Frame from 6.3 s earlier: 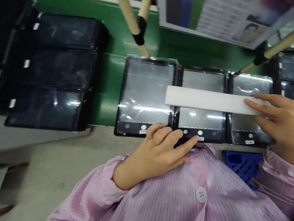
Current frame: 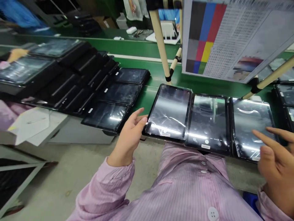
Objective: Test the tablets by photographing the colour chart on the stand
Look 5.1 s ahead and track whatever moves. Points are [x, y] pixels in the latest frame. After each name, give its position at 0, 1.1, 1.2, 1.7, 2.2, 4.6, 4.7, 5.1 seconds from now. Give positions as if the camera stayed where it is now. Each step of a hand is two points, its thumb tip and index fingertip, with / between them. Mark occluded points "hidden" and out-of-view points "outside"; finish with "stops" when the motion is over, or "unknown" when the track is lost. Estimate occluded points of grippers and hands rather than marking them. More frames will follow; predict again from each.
black tablet: [168, 112] [221, 80] [224, 79] [217, 76] [199, 99] [161, 114] stops
black tablet: [208, 123] [208, 123] [208, 123] [208, 123] hidden [217, 93] [218, 91] [216, 89]
left hand: [146, 114]/[144, 108] [203, 134]/[170, 96] [206, 134]/[172, 97] [203, 132]/[170, 94] [167, 112]/[163, 96] [200, 137]/[169, 102] stops
right hand: [260, 144]/[259, 130] [264, 97]/[228, 94] [265, 96]/[226, 93] [263, 96]/[224, 91] outside/[275, 30] unknown

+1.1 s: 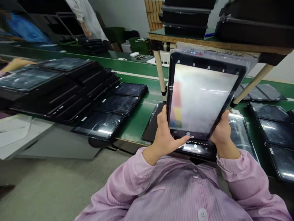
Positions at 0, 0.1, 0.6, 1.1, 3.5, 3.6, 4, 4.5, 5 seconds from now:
black tablet: [202, 97] [203, 97] [199, 94] [186, 110] [155, 123] stops
black tablet: [197, 147] [197, 147] [197, 147] hidden [200, 107] [201, 105] [200, 104] [194, 111] [196, 123]
left hand: [189, 137]/[164, 106] [192, 138]/[165, 107] [189, 136]/[164, 105] [161, 119]/[159, 107] [188, 142]/[162, 111] [189, 143]/[163, 111] [189, 142]/[163, 112] [168, 126]/[163, 109] [177, 123]/[173, 113]
right hand: [227, 108]/[207, 107] [227, 107]/[206, 106] [225, 108]/[204, 105] [227, 103]/[220, 74] unknown

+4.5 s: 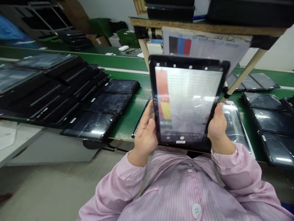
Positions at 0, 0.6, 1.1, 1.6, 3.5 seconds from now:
black tablet: [186, 103] [189, 114] [189, 123] stops
black tablet: [235, 126] [235, 126] [224, 130] hidden [185, 107]
left hand: [157, 119]/[153, 101] [168, 115]/[164, 105] [181, 113]/[178, 107] [210, 152]/[214, 158] [157, 119]/[158, 108]
right hand: [221, 103]/[207, 88] [230, 106]/[227, 82] [237, 105]/[231, 111] unknown

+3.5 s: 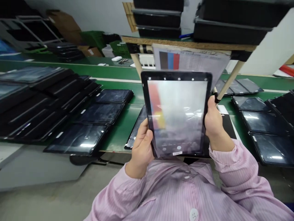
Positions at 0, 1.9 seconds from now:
black tablet: [177, 115] [216, 130]

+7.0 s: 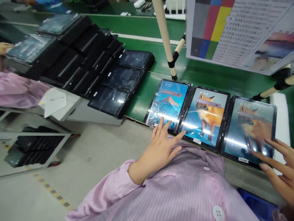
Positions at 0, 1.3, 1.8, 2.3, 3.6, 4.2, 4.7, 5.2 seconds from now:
white foam strip: [283, 126] hidden hidden [216, 115] [215, 114] [242, 120] [243, 120] [287, 125]
left hand: [178, 148]/[185, 133] [152, 135]/[158, 128] [154, 134]/[158, 120] [175, 137]/[182, 131] [179, 128]/[185, 127] [232, 159]/[244, 157] [217, 150]/[228, 148] [199, 148]/[205, 143]

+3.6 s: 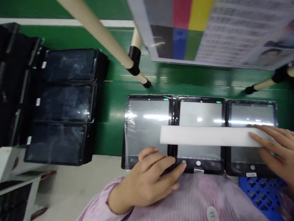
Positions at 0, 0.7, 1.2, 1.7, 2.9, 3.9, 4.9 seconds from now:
white foam strip: [216, 136] [231, 133] [236, 133] [283, 116] outside stops
black tablet: [148, 132] [148, 132] [148, 132] [148, 132] [155, 129] [233, 150] [209, 170]
left hand: [176, 178]/[182, 167] [242, 177]/[253, 171] [228, 181]/[237, 172] [205, 179]/[210, 169] [123, 142]/[124, 127] outside/[121, 178] outside/[102, 158]
right hand: [259, 144]/[250, 134] [279, 143]/[262, 132] [281, 144]/[265, 135] [267, 150]/[279, 141] [283, 188]/[275, 162] unknown

